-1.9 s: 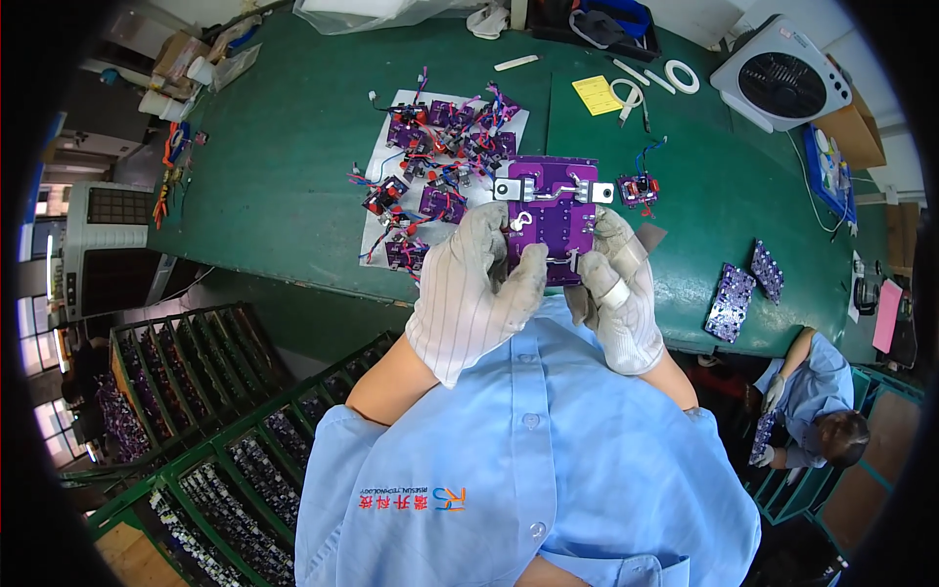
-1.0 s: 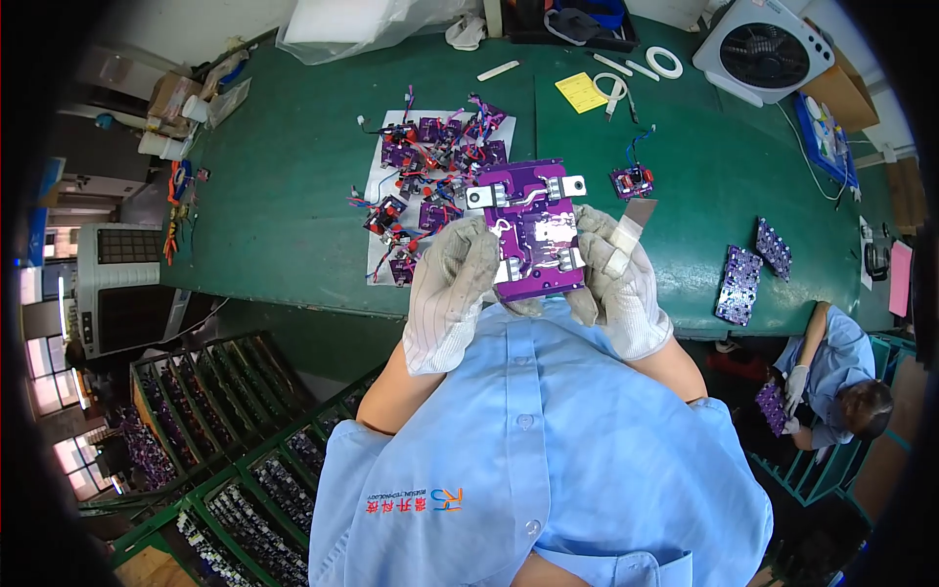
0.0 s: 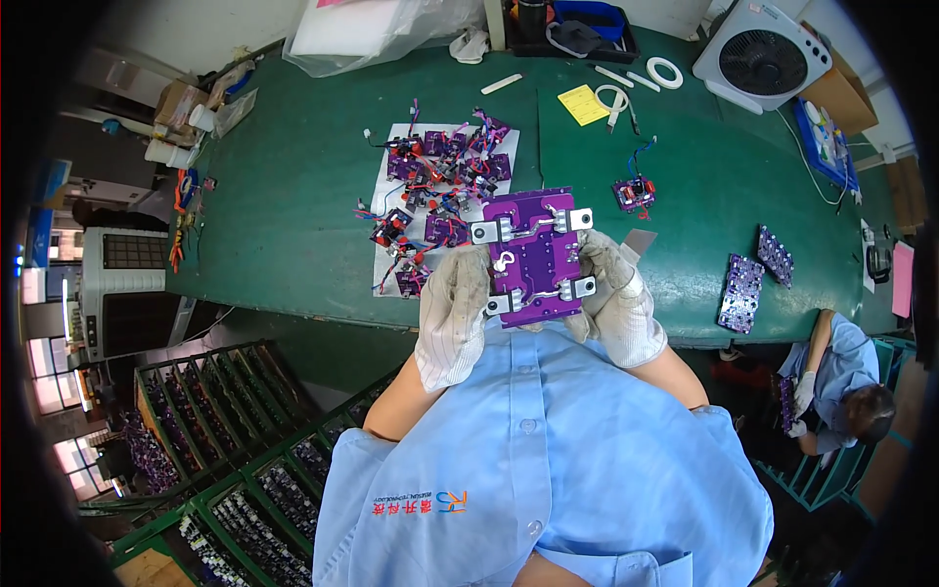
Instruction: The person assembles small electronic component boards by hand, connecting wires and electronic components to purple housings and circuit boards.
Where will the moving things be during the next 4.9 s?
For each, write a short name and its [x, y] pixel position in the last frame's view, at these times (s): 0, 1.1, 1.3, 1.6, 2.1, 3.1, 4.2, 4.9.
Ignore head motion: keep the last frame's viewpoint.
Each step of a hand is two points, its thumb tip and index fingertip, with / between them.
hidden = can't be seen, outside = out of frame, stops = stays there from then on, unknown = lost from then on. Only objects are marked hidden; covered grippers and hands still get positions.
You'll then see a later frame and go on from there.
purple circuit board with wires: [533, 257] [547, 241] [557, 253] [551, 239] [615, 244] [646, 249] stops
purple circuit board with wires: hidden hidden hidden hidden [519, 245] [569, 251] [509, 290] [504, 257]
flat metal blade with taped handle: [632, 251] hidden hidden [593, 226] hidden hidden [559, 314] [531, 261]
left hand: [486, 285]/[486, 250] [499, 276]/[508, 232] [506, 276]/[515, 242] [506, 277]/[512, 229] [467, 253]/[464, 253] [534, 242]/[550, 242] [460, 243]/[475, 238] [446, 258]/[445, 241]
right hand: [608, 246]/[556, 240] [569, 262]/[537, 266] [556, 273]/[534, 258] [575, 249]/[549, 245] [635, 241]/[634, 227] [601, 215]/[537, 231] [538, 314]/[521, 270] [509, 302]/[496, 230]

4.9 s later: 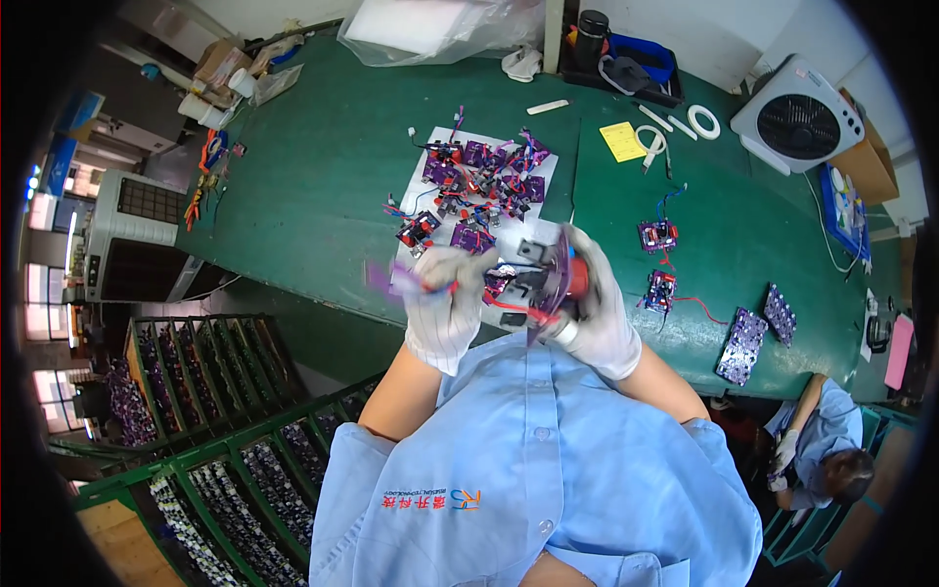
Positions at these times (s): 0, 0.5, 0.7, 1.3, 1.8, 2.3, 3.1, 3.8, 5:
purple circuit board with wires: [546, 282] [525, 305] [523, 302] [558, 297] [549, 329] [536, 286] [560, 309] [607, 300] [577, 316]
flat metal blade with taped handle: [567, 290] [555, 254] [572, 248] [628, 286] hidden hidden hidden hidden hidden
left hand: [492, 274]/[493, 256] [529, 260]/[531, 246] [523, 260]/[514, 249] [521, 259]/[567, 269] [553, 266]/[558, 303] [516, 253]/[517, 231] [572, 304]/[559, 307] [570, 345]/[557, 217] [537, 293]/[554, 265]
right hand: [546, 325]/[542, 255] [527, 275]/[515, 240] [539, 280]/[535, 263] [589, 287]/[594, 273] [570, 252]/[575, 249] [525, 334]/[533, 242] [560, 275]/[556, 251] [640, 283]/[593, 249] [604, 298]/[610, 261]

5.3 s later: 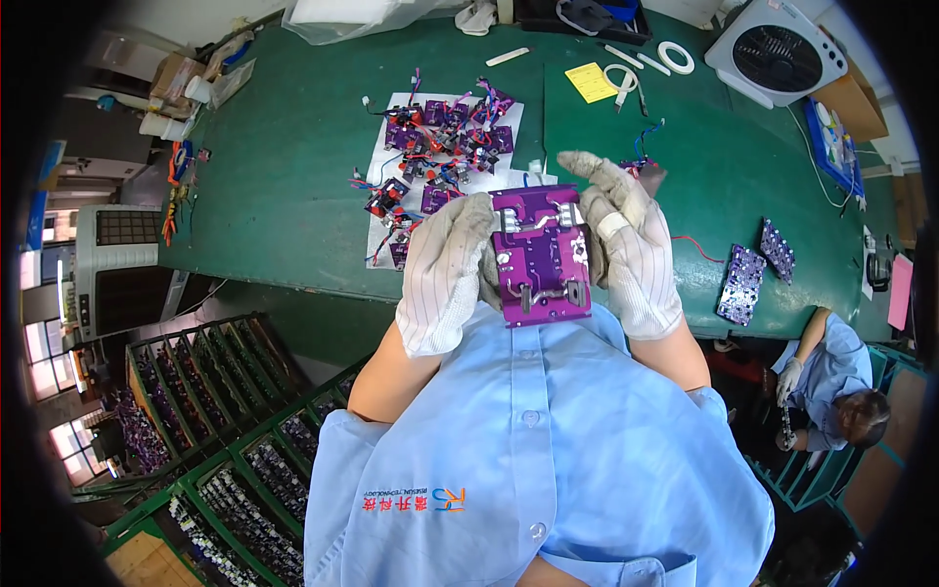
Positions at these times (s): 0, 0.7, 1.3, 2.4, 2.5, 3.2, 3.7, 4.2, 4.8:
purple circuit board with wires: [540, 254] [520, 202] [527, 211] [595, 241] [599, 248] [610, 249] stops
purple circuit board with wires: [470, 236] [470, 236] [470, 236] [470, 236] [470, 236] [540, 239] [554, 268] [572, 266] [571, 259]
flat metal blade with taped handle: [647, 182] [635, 197] [650, 224] hidden hidden hidden hidden hidden hidden
left hand: [477, 238]/[482, 203] [500, 212]/[477, 174] [472, 221]/[471, 175] [482, 254]/[480, 257] [469, 267]/[464, 273] [524, 240]/[513, 237] [552, 312]/[577, 288] [546, 319]/[560, 233] [515, 270]/[532, 249]
right hand: [595, 198]/[576, 167] [576, 253]/[569, 210] [601, 225]/[575, 193] [602, 242]/[605, 215] [605, 248]/[610, 221] [554, 237]/[546, 239] [580, 234]/[506, 258] [589, 224]/[531, 233] [620, 207]/[535, 225]

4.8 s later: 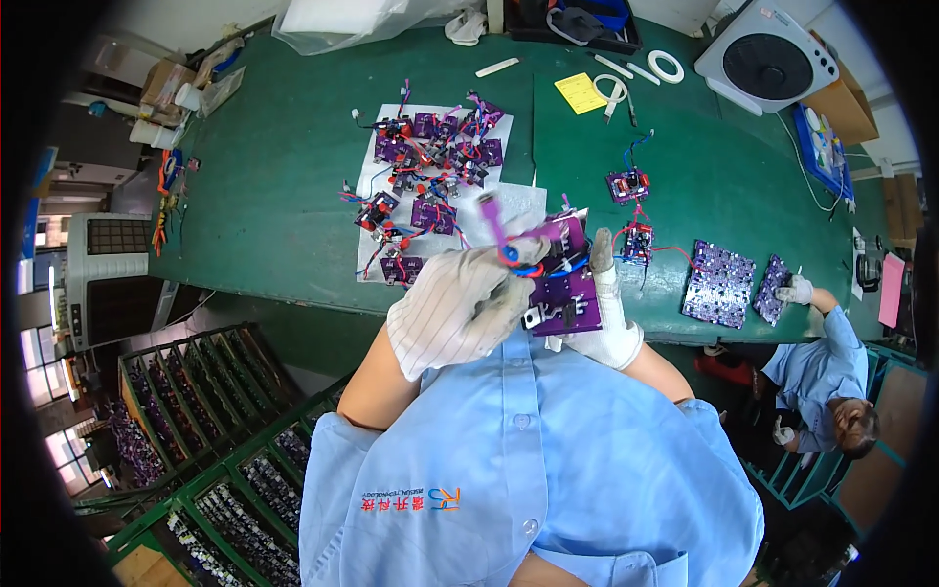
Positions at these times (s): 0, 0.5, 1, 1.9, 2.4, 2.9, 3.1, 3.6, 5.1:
purple circuit board with wires: [560, 279] [551, 267] [561, 268] [513, 281] [518, 266] [502, 294] [496, 300] [515, 313] [513, 309]
flat metal blade with taped handle: hidden [586, 225] [571, 225] [543, 226] [533, 237] [524, 248] [521, 252] hidden hidden
left hand: [506, 292]/[522, 274] [521, 270]/[527, 254] [506, 281]/[511, 262] [475, 305]/[486, 283] [464, 269]/[475, 252] [488, 251]/[496, 253] [501, 264]/[486, 243] [488, 277]/[489, 272] [481, 271]/[491, 300]
right hand: [609, 229]/[524, 246] [598, 229]/[539, 238] [550, 336]/[584, 201] [523, 268]/[488, 225] [507, 298]/[522, 203] [514, 239]/[493, 188] [506, 271]/[473, 223] [512, 275]/[488, 236] [517, 224]/[483, 235]

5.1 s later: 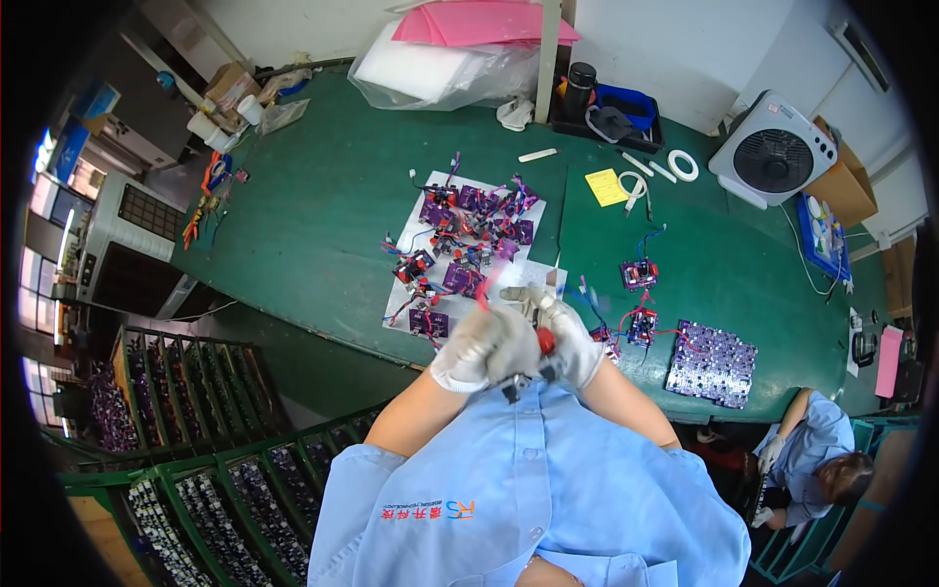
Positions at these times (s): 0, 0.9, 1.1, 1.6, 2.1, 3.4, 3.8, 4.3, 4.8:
purple circuit board with wires: [528, 357] [506, 323] [499, 318] [525, 352] [514, 357] [529, 325] [515, 316] [513, 327] [511, 327]
flat metal blade with taped handle: hidden hidden hidden hidden hidden [585, 277] [585, 298] [584, 326] [593, 293]
left hand: [510, 317]/[513, 344] [482, 261]/[512, 289] [466, 262]/[499, 269] [452, 303]/[473, 306] [509, 311]/[492, 313] [524, 401]/[514, 276] [493, 322]/[496, 303] [459, 306]/[488, 291] [464, 321]/[469, 284]
right hand: [540, 287]/[511, 295] [527, 304]/[534, 261] [478, 374]/[497, 280] [557, 305]/[537, 297] [531, 312]/[511, 309] [579, 286]/[527, 264] [515, 338]/[535, 262] [521, 330]/[537, 288] [540, 318]/[536, 290]

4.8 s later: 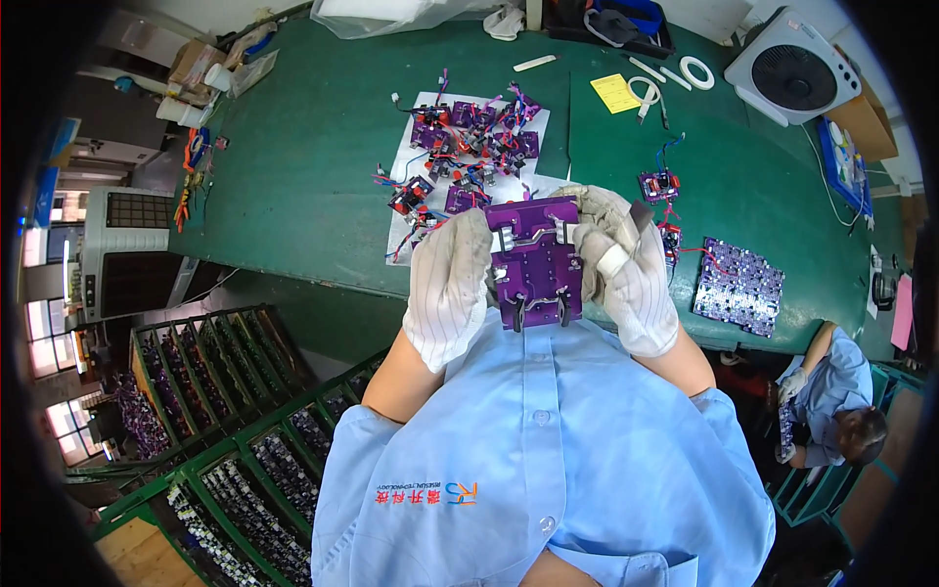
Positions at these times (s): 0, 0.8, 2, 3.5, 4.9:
purple circuit board with wires: hidden hidden hidden [621, 195] [599, 201]
purple circuit board with wires: [536, 263] [528, 196] [550, 233] [639, 255] [633, 243]
purple circuit board with wires: [429, 254] [429, 254] [429, 254] [429, 254] [469, 252]
flat metal blade with taped handle: [638, 219] [615, 231] [633, 229] hidden hidden
left hand: [476, 257]/[478, 213] [535, 238]/[507, 180] [426, 214]/[510, 190] [603, 217]/[607, 210] [455, 297]/[462, 260]
right hand: [572, 252]/[564, 216] [544, 261]/[561, 190] [621, 218]/[566, 217] [640, 260]/[632, 256] [489, 207]/[444, 229]

